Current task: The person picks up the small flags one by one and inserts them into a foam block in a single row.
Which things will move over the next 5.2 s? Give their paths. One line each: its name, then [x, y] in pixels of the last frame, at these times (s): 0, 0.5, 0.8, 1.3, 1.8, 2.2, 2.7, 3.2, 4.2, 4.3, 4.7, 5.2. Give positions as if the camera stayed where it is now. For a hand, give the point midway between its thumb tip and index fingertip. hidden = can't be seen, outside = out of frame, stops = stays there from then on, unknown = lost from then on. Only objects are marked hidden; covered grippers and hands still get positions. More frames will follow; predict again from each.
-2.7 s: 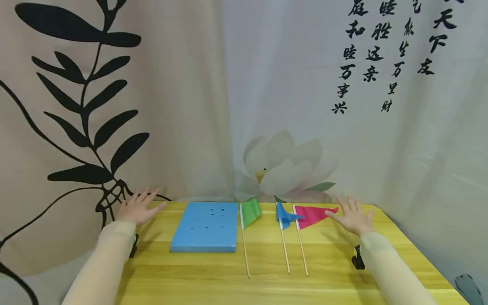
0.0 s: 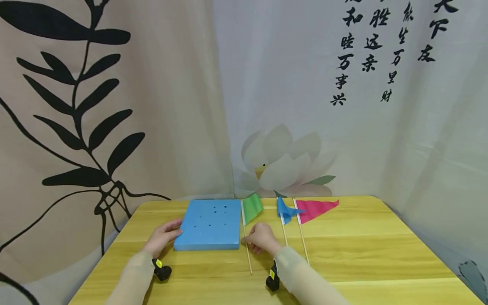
green pennant flag on a stick: [248, 216] [249, 217] [250, 217] [251, 216] [255, 203] [259, 187] [263, 171] [254, 167] [231, 175] [229, 176] [223, 175] [223, 176]
right hand: [242, 242] [244, 243] [244, 239] [245, 233] [248, 222] [246, 208] [243, 194] [230, 191] [209, 197] [206, 197] [200, 198] [200, 200]

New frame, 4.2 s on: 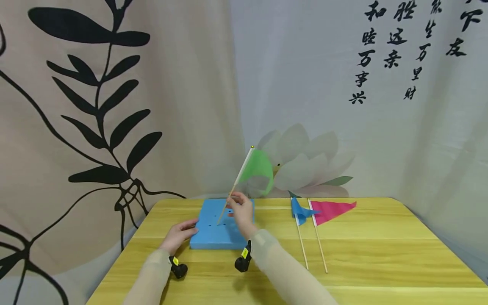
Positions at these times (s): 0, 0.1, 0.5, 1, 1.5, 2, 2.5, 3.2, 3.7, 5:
green pennant flag on a stick: [246, 175] [244, 175] [238, 175] [238, 175] [225, 180] stops
blue pennant flag on a stick: [300, 217] [300, 217] [300, 217] [300, 217] [300, 217] [300, 217] [300, 217] [300, 217] [312, 220] [308, 220]
right hand: [224, 196] [221, 196] [215, 197] [215, 199] [209, 203] [223, 202] [274, 204] [296, 231] stops

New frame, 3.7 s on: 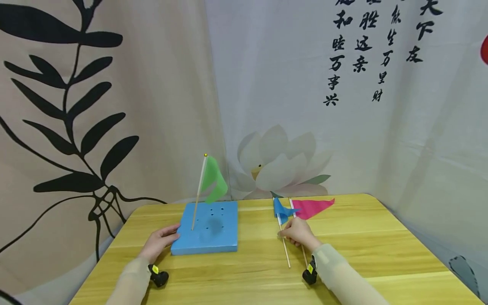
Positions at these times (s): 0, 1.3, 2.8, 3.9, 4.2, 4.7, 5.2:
blue pennant flag on a stick: [282, 217] [277, 217] [285, 180] [273, 170] [259, 171] [244, 173] [236, 176]
right hand: [278, 236] [278, 233] [272, 203] [249, 195] [235, 195] [221, 197] [214, 201]

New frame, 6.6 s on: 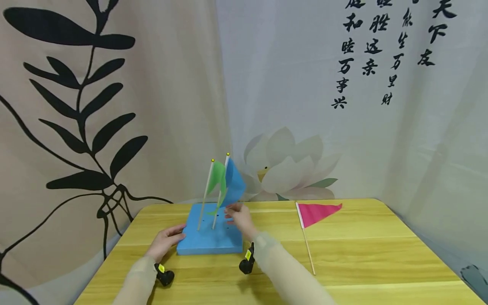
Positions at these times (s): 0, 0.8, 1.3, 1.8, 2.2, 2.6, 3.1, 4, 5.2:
pink pennant flag on a stick: [307, 219] [307, 219] [307, 219] [309, 221] [309, 221] [309, 219] [309, 218] [305, 215] [320, 171]
right hand: [221, 208] [287, 212] [302, 237] [303, 243] [304, 243] [308, 241] [302, 232] [295, 229] [295, 193]

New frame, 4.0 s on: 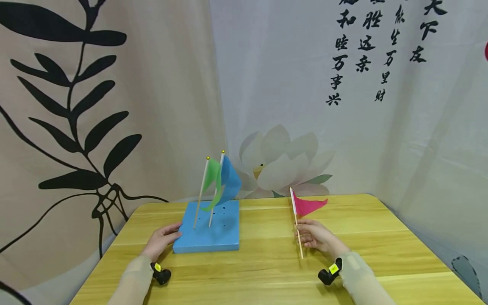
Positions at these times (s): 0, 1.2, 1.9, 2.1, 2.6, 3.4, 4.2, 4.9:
pink pennant flag on a stick: [300, 212] [314, 168] [317, 160] [312, 163] [291, 168] [271, 171] [259, 171] [248, 168]
right hand: [291, 225] [291, 190] [292, 185] [287, 186] [267, 190] [247, 194] [237, 195] [229, 193]

